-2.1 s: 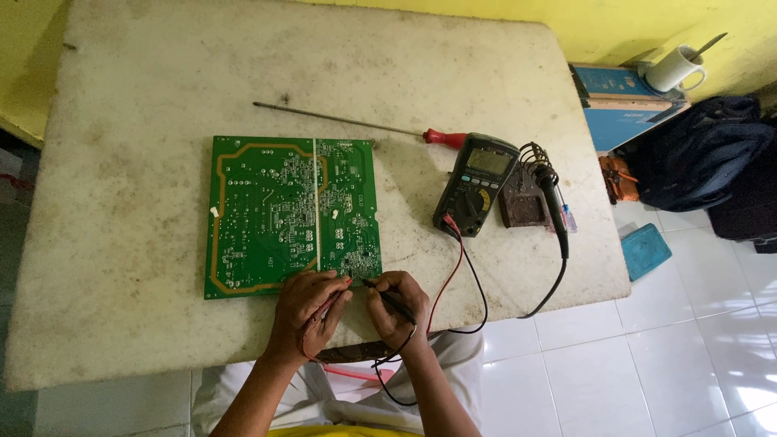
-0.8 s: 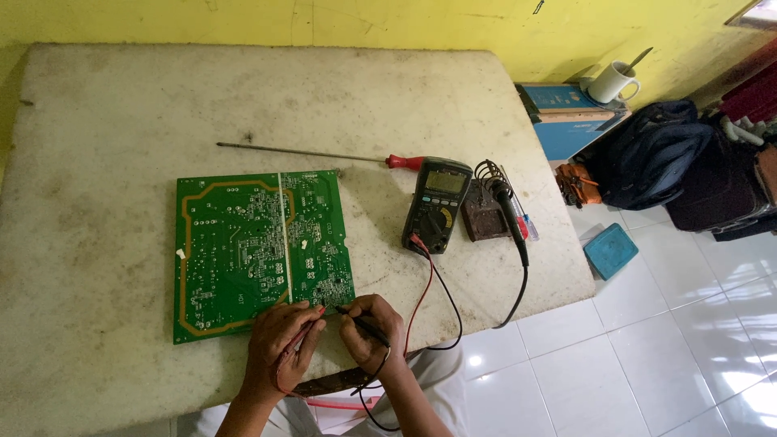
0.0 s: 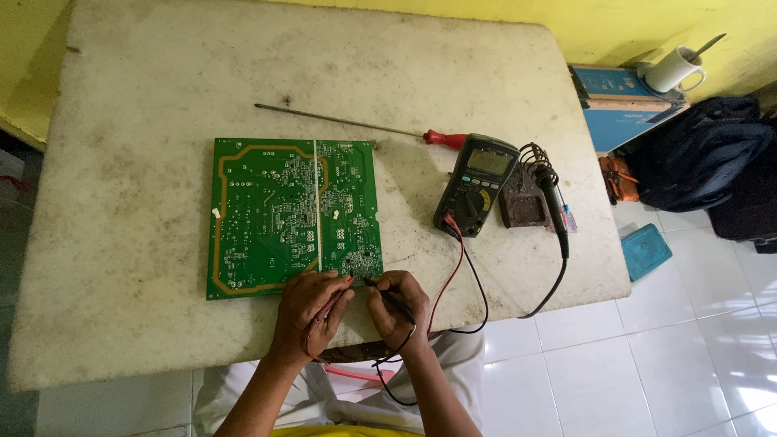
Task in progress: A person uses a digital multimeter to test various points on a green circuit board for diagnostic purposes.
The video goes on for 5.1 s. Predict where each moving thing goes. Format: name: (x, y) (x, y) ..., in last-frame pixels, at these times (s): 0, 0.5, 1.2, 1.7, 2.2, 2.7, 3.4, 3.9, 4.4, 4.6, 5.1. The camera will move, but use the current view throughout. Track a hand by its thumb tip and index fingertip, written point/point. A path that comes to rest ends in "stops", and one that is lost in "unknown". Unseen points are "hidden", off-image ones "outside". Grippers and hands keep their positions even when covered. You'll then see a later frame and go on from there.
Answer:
black multimeter probe: (390, 300) (390, 300) (389, 299) (389, 299) (388, 297) (388, 298) (414, 290) (432, 285) (429, 284) (434, 282) (430, 275)
left hand: (349, 294)/(350, 284) (350, 295)/(350, 282) (349, 295)/(350, 282) (350, 295)/(350, 282) (351, 294)/(350, 281) (351, 294)/(349, 283) (347, 295)/(348, 281) (333, 290)/(329, 284) (332, 290)/(330, 280) (338, 295)/(336, 286) (336, 297)/(333, 291)
right hand: (375, 290)/(382, 291) (376, 292)/(380, 290) (373, 290)/(380, 290) (374, 292)/(381, 290) (373, 290)/(380, 289) (373, 290)/(380, 290) (399, 275)/(401, 271) (416, 276)/(418, 273) (408, 276)/(419, 270) (414, 273)/(424, 270) (411, 269)/(423, 264)

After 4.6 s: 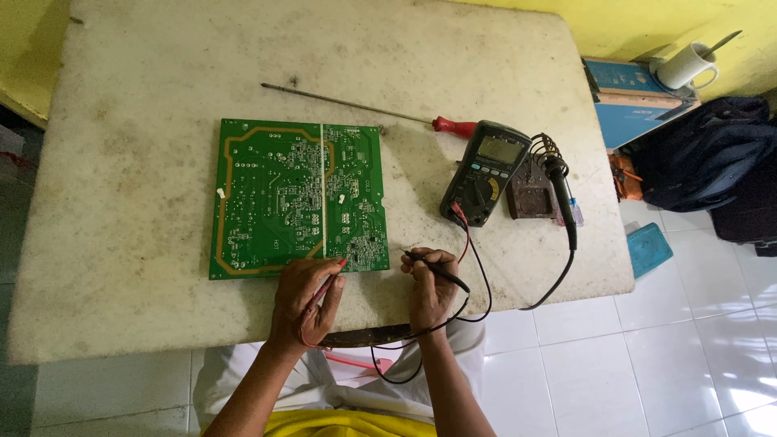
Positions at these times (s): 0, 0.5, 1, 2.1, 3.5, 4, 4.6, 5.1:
black multimeter probe: (438, 271) (434, 263) (426, 227) (408, 241) (436, 233) stops
right hand: (418, 261)/(428, 258) (415, 257)/(428, 253) (411, 223)/(427, 214) (385, 246)/(392, 241) (428, 230)/(433, 225) stops

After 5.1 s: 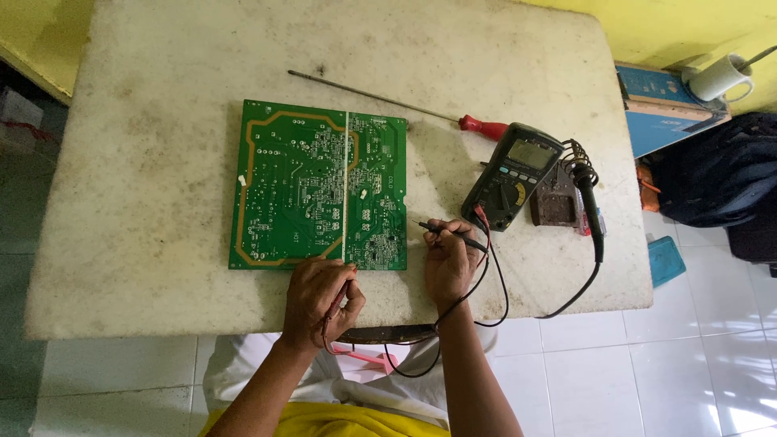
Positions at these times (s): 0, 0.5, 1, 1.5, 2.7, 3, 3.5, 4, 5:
black multimeter probe: (454, 237) (451, 236) (452, 237) (450, 237) (423, 240) (430, 223) (419, 158) (418, 144) (404, 149)
right hand: (443, 234)/(449, 230) (443, 233)/(449, 227) (442, 233)/(447, 228) (439, 234)/(444, 230) (404, 235)/(410, 232) (413, 213)/(420, 211) (411, 153)/(414, 154) (413, 143)/(413, 139) (398, 149)/(398, 140)

